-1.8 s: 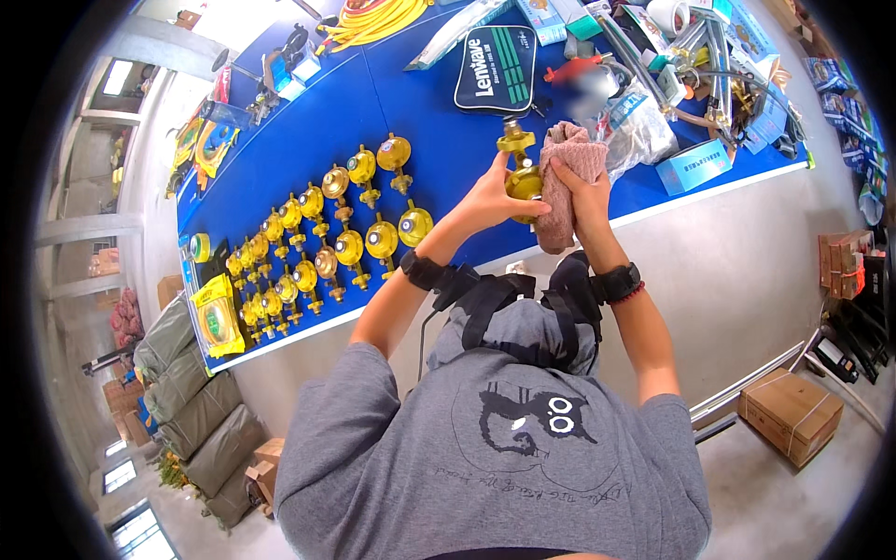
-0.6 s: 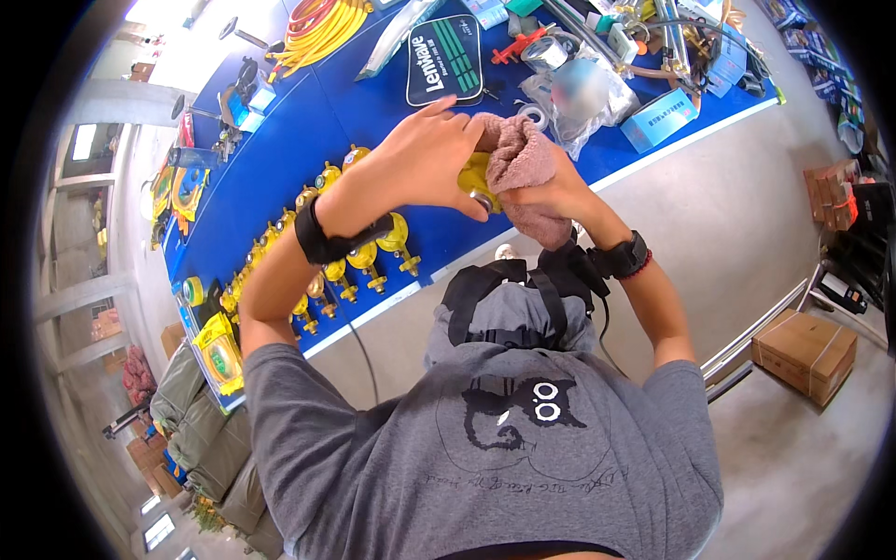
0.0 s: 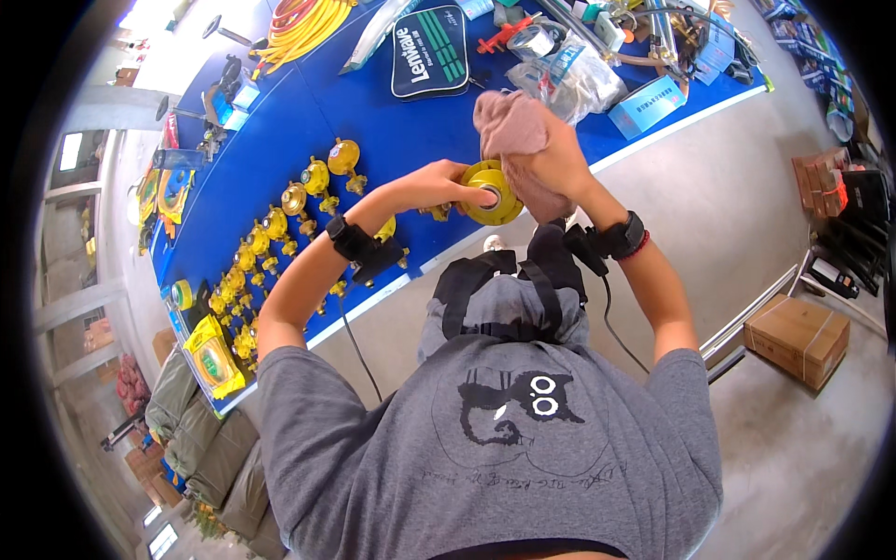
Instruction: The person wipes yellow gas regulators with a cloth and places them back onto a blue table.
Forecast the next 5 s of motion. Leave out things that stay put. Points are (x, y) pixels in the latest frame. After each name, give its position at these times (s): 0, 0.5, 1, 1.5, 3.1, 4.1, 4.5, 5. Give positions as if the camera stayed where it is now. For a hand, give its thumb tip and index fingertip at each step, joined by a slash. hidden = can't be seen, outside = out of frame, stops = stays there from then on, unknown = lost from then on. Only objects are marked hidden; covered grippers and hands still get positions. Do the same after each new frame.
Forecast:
pink cloth: (515, 140) (524, 134) (531, 131) (507, 172) (433, 135) (420, 141) (464, 157) (470, 154)
yellow gas regulator: (487, 193) (491, 168) (483, 145) (454, 161) (385, 141) stops
left hand: (490, 197)/(479, 187) (514, 187)/(502, 156) (495, 150)/(493, 145) (451, 160)/(455, 162) (379, 132)/(379, 157) (374, 136)/(377, 163) (375, 134)/(376, 161) (390, 148)/(378, 171)
right hand: (508, 148)/(515, 108) (512, 133)/(513, 113) (517, 132)/(528, 107) (491, 151)/(488, 142) (417, 122)/(420, 119) (401, 134)/(409, 116) (452, 148)/(452, 135) (458, 142)/(463, 134)

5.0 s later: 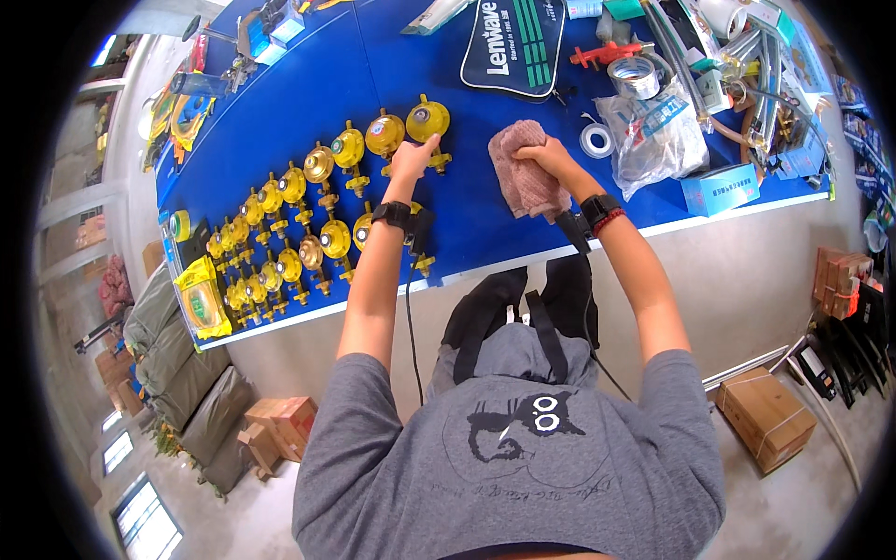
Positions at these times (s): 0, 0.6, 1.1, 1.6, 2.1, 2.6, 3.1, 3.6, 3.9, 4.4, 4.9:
pink cloth: (525, 169) (528, 134) (511, 136) (469, 151) (492, 192) (525, 214) (525, 214) (527, 212) (526, 210) (526, 209) (555, 227)
yellow gas regulator: (428, 123) (427, 124) (417, 119) (420, 96) (430, 111) (430, 121) (418, 127) (424, 125) (422, 125) (424, 125) (430, 123)
left hand: (439, 136)/(418, 154) (448, 142)/(424, 148) (425, 140)/(418, 153) (427, 117)/(414, 128) (437, 135)/(426, 146) (437, 144)/(425, 152) (430, 147)/(418, 156) (448, 145)/(419, 154) (452, 154)/(418, 156) (445, 154)/(419, 149) (447, 162)/(405, 152)
right hand: (517, 154)/(523, 144) (503, 151)/(511, 106) (478, 161)/(474, 121) (443, 183)/(425, 160) (480, 226)/(462, 214) (521, 252)/(501, 238) (522, 251)/(501, 235) (521, 244)/(497, 210) (522, 245)/(499, 213) (522, 238)/(505, 217) (556, 252)/(548, 233)

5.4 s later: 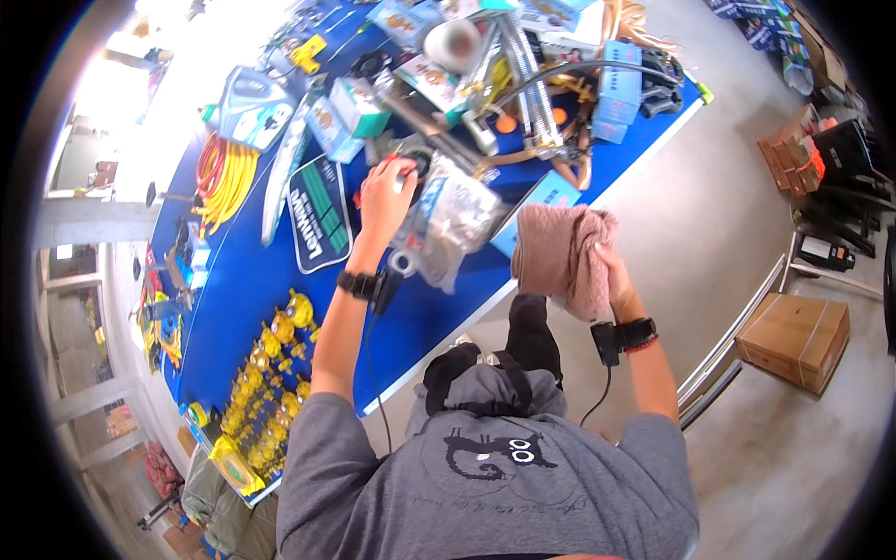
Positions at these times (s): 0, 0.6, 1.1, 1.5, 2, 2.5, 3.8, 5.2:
pink cloth: (563, 256) (609, 177) (611, 172) (616, 172) (618, 173) (535, 136) (390, 290) (349, 319)
yellow gas regulator: hidden (489, 79) (485, 81) (483, 75) (483, 57) (494, 147) (338, 331) (309, 320)
left hand: (413, 177)/(410, 169) (492, 93)/(474, 89) (484, 92)/(464, 80) (492, 83)/(467, 77) (478, 52)/(469, 58) (499, 143)/(483, 132) (334, 333)/(330, 302) (306, 313)/(307, 305)
right hand: (594, 244)/(572, 229) (629, 161)/(607, 162) (630, 158)/(609, 158) (637, 159)/(616, 159) (646, 159)/(622, 157) (538, 131)/(516, 131) (384, 271)/(380, 257) (338, 335)/(336, 287)

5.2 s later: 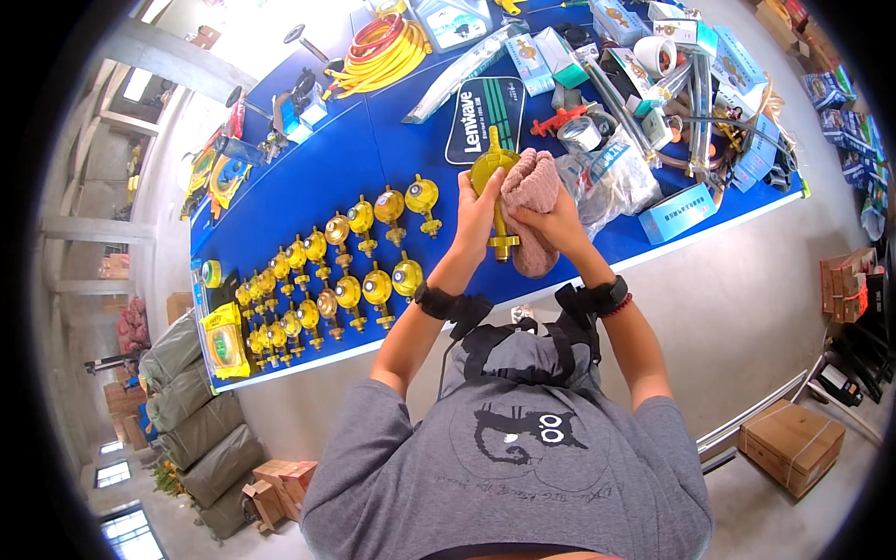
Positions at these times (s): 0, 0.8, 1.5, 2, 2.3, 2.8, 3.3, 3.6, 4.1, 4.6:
pink cloth: (532, 200) (547, 196) (580, 198) (572, 188) (572, 202) (569, 229) (575, 184) (559, 195) (578, 199) (583, 210)
yellow gas regulator: (494, 179) (506, 171) (546, 180) (541, 208) (542, 207) (545, 193) (537, 206) (517, 205) (538, 221) (544, 226)
left hand: (498, 170)/(490, 169) (509, 169)/(498, 169) (556, 185)/(531, 163) (545, 227)/(538, 188) (544, 225)/(534, 184) (554, 229)/(536, 171) (547, 209)/(525, 183) (527, 200)/(511, 187) (549, 230)/(529, 197) (552, 239)/(536, 194)
right hand: (517, 208)/(531, 167) (532, 200)/(541, 185) (592, 183)/(591, 172) (561, 184)/(572, 165) (565, 175)/(572, 177) (570, 185)/(560, 179) (583, 190)/(569, 189) (552, 209)/(548, 193) (580, 191)/(570, 178) (594, 188)/(579, 180)

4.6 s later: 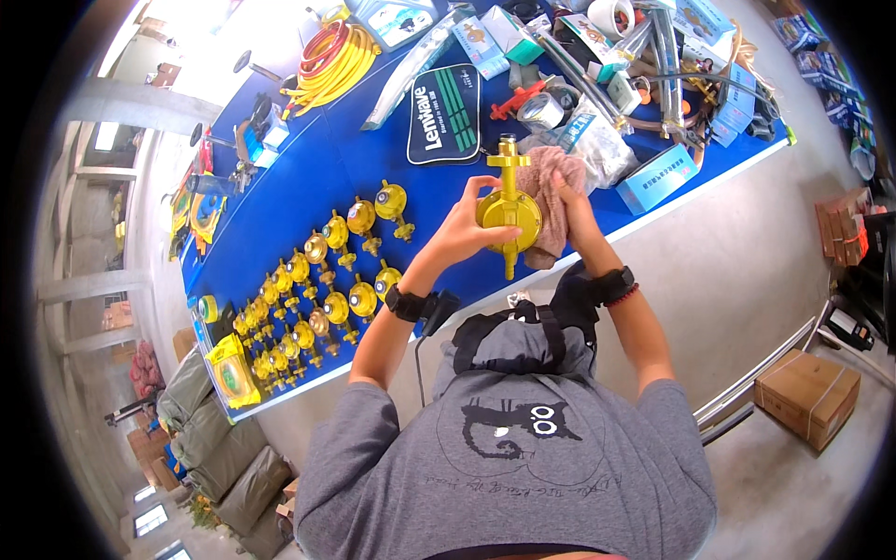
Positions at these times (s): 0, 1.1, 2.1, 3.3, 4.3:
pink cloth: (550, 193) (548, 187) (537, 219) (591, 175) (535, 182)
yellow gas regulator: (508, 218) (514, 251) (483, 265) (526, 243) (550, 229)
left hand: (518, 232)/(497, 186) (512, 250)/(513, 193) (493, 277)/(512, 221) (532, 228)/(538, 204) (531, 210)/(565, 225)
right hand: (557, 169)/(542, 162) (544, 185)/(543, 166) (534, 227)/(527, 208) (591, 195)/(596, 166) (601, 177)/(559, 165)

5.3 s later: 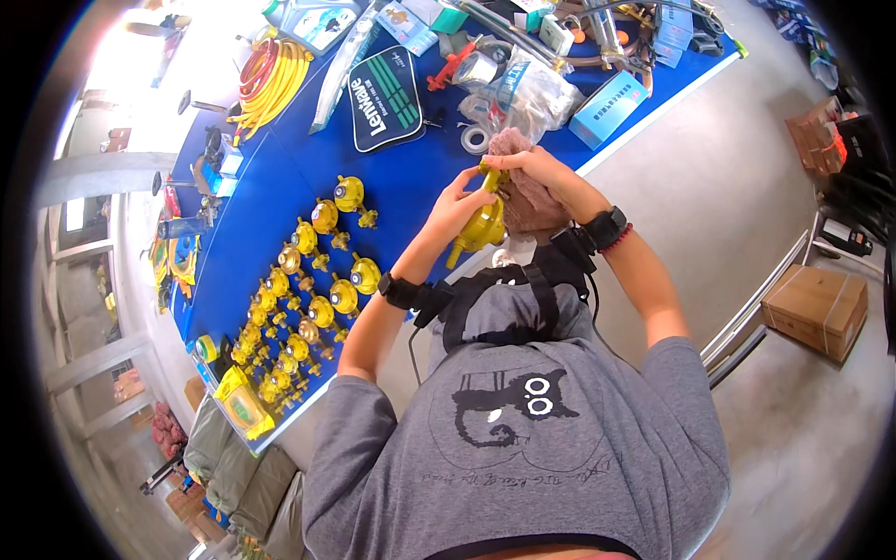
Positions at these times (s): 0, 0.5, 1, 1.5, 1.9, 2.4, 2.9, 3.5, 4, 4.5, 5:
pink cloth: (525, 185) (541, 170) (485, 172) (515, 147) (451, 164) (499, 142) (480, 217) (515, 187) (498, 198) (500, 230) (477, 241)
yellow gas regulator: (482, 220) (477, 218) (483, 239) (451, 209) (435, 188) (427, 177) (463, 158) (451, 176) (464, 225) (414, 251) (409, 259)
left hand: (491, 197)/(482, 165) (477, 184)/(494, 195) (492, 201)/(506, 204) (427, 177)/(469, 153) (424, 163)/(443, 144) (397, 163)/(411, 127) (447, 159)/(448, 127) (454, 178)/(442, 154) (469, 253)/(453, 202) (414, 257)/(435, 247) (407, 258)/(431, 246)
right hand: (491, 159)/(488, 158) (540, 118)/(532, 136) (487, 180)/(478, 156) (547, 95)/(514, 103) (463, 195)/(467, 145) (526, 96)/(494, 99) (500, 133)/(481, 139) (519, 141)/(513, 134) (505, 144)/(484, 151) (478, 200)/(483, 204) (447, 220)/(450, 222)

